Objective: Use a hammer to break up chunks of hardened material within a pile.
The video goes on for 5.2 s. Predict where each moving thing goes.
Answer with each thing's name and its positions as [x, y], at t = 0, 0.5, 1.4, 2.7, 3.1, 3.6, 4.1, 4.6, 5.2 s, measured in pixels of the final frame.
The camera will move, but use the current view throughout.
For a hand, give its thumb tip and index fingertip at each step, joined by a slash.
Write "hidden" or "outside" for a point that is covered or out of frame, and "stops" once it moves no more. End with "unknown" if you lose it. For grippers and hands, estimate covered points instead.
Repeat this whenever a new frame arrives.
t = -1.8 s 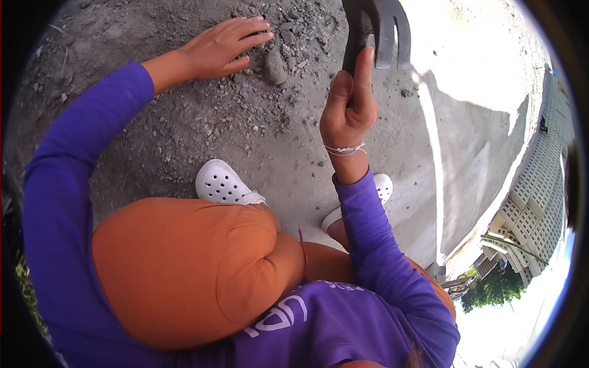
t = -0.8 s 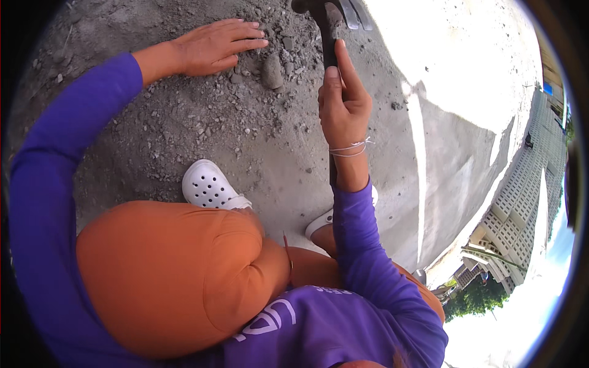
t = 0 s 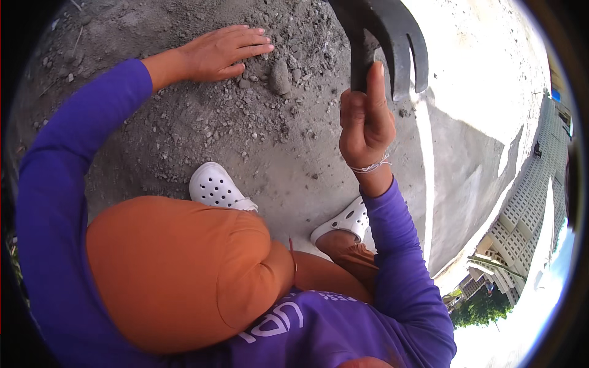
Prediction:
black claw hammer: [363, 64] [372, 73] [331, 90] [333, 87] [369, 88] [395, 124] [394, 89] [369, 73] [378, 32]
left hand: [235, 59]/[270, 46] [233, 59]/[271, 45] [234, 78]/[264, 69] [259, 70]/[274, 58] [290, 117]/[322, 104] [325, 101]/[347, 74] [289, 53]/[303, 31] [288, 60]/[302, 41] [274, 40]/[284, 21]
right hand: [354, 91]/[371, 55] [371, 97]/[389, 58] [334, 110]/[336, 84] [333, 104]/[337, 80] [366, 96]/[376, 75] [389, 125]/[404, 115] [384, 104]/[403, 87] [360, 93]/[374, 70] [368, 52]/[385, 26]

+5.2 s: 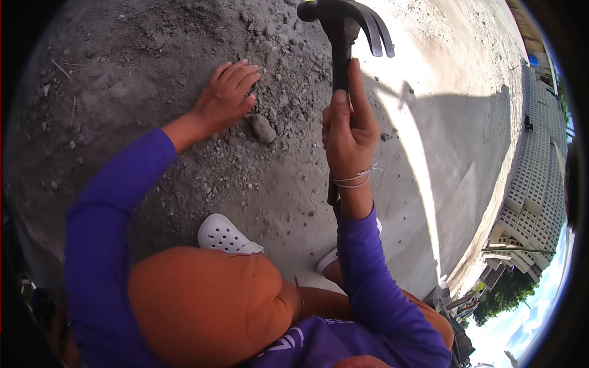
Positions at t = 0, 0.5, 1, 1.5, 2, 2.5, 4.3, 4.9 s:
black claw hammer: [341, 75] [311, 120] [372, 112] [351, 103] [316, 108] [318, 101] [364, 112] [315, 101]
large oval gray hardened chunk: [262, 128] [262, 128] [262, 128] [262, 128] [262, 128] [262, 128] [285, 77] [276, 77]
left hand: [251, 96]/[258, 75] [266, 75]/[277, 49] [259, 78]/[265, 56] [247, 75]/[255, 54] [245, 81]/[253, 60] [248, 84]/[255, 62] [284, 70]/[289, 56] [254, 61]/[260, 52]
right hand: [334, 97]/[346, 67] [308, 128]/[315, 107] [359, 138]/[389, 106] [338, 126]/[360, 94] [311, 125]/[319, 97] [315, 113]/[320, 91] [363, 128]/[372, 100] [315, 112]/[324, 86]

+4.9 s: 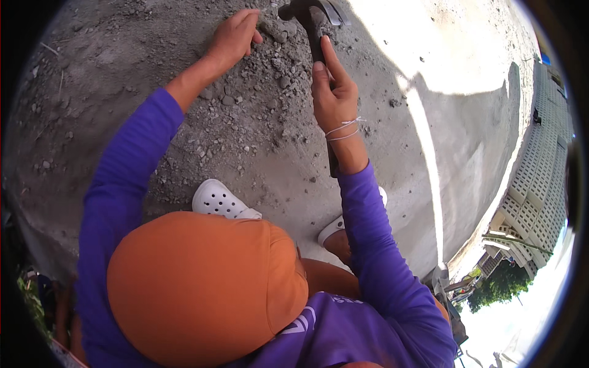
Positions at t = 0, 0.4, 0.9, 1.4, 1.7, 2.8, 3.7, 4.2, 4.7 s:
black claw hammer: [318, 55] [314, 61] [354, 50] [356, 19] [314, 70] [309, 76] [303, 61] [290, 76] [324, 64]
left hand: [251, 16]/[258, 9] [253, 23]/[264, 9] [261, 45]/[266, 28] [257, 66]/[271, 45] [261, 69]/[273, 48] [219, 110]/[221, 88] [239, 87]/[260, 69] [240, 83]/[254, 64] [275, 156]/[289, 142]
right hand: [318, 67]/[329, 40] [321, 75]/[335, 49] [335, 69]/[362, 38] [346, 43]/[369, 7] [312, 85]/[319, 63] [314, 90]/[322, 65] [305, 78]/[309, 52] [295, 96]/[296, 70] [324, 85]/[329, 54]

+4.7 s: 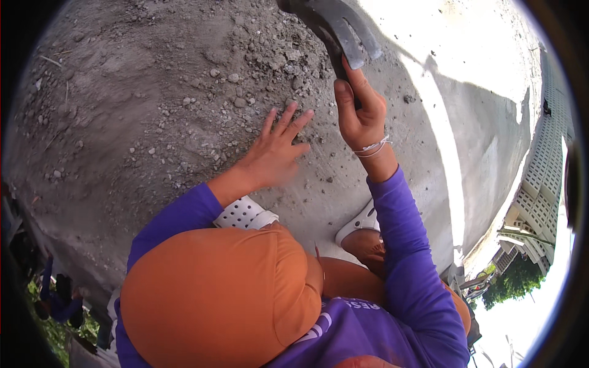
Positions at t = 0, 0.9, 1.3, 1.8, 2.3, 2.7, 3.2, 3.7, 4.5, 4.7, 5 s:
black claw hammer: [339, 63] [335, 74] [356, 52] [350, 50] [328, 88] [338, 67] [409, 65] [351, 66] [462, 87] [341, 71] [357, 62]
left hand: [291, 156]/[305, 143] [280, 76]/[286, 67] [289, 160]/[298, 147] [271, 160]/[282, 136] [251, 65]/[267, 34] [290, 119]/[303, 95] [279, 52]/[289, 34] [285, 86]/[292, 77] [332, 115]/[334, 99] [331, 148]/[338, 122] [317, 116]/[326, 82]
right hand: [339, 84]/[343, 52] [335, 89]/[340, 65] [346, 76]/[366, 43] [346, 73]/[361, 35] [329, 103]/[337, 76] [336, 90]/[345, 63] [398, 87]/[421, 51] [347, 79]/[357, 55] [451, 102]/[480, 72] [351, 88]/[358, 58] [357, 78]/[364, 50]

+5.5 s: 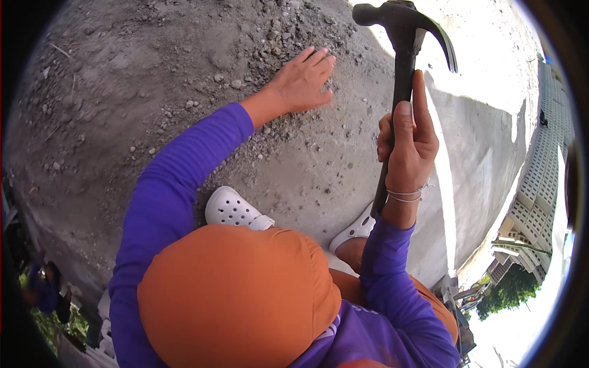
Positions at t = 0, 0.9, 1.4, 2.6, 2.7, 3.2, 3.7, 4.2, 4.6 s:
black claw hammer: [403, 85] [349, 62] [322, 73] [352, 71] [371, 55] [342, 61] [333, 68] [334, 84] [355, 86]
left hand: [327, 92]/[338, 72] [241, 125]/[243, 100] [279, 155]/[283, 124] [283, 108]/[277, 61] [282, 119]/[279, 76] [301, 83]/[291, 50] [294, 80]/[295, 54] [269, 97]/[274, 71] [284, 145]/[291, 118]
right hand: [403, 103]/[415, 74] [343, 84]/[360, 45] [324, 82]/[327, 59] [348, 84]/[358, 54] [363, 70]/[377, 36] [340, 69]/[346, 46] [338, 75]/[346, 53] [332, 105]/[340, 75] [351, 104]/[359, 72]

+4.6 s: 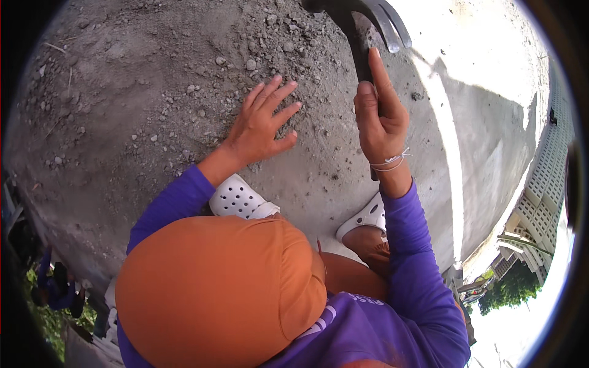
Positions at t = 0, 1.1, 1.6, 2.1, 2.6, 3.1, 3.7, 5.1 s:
black claw hammer: [364, 69] [395, 65] [322, 74] [352, 67] [388, 54] [338, 63] [348, 63] [343, 69]
left hand: [290, 131]/[297, 103] [301, 72]/[297, 43] [267, 91]/[263, 65] [268, 80]/[263, 64] [289, 37]/[286, 13] [313, 112]/[318, 81] [296, 85]/[295, 60] [292, 58]/[289, 29]
right hand: [360, 88]/[368, 55] [390, 88]/[409, 50] [323, 90]/[326, 63] [344, 87]/[360, 55] [381, 77]/[405, 40] [341, 78]/[345, 48] [349, 80]/[354, 54] [339, 89]/[346, 62]

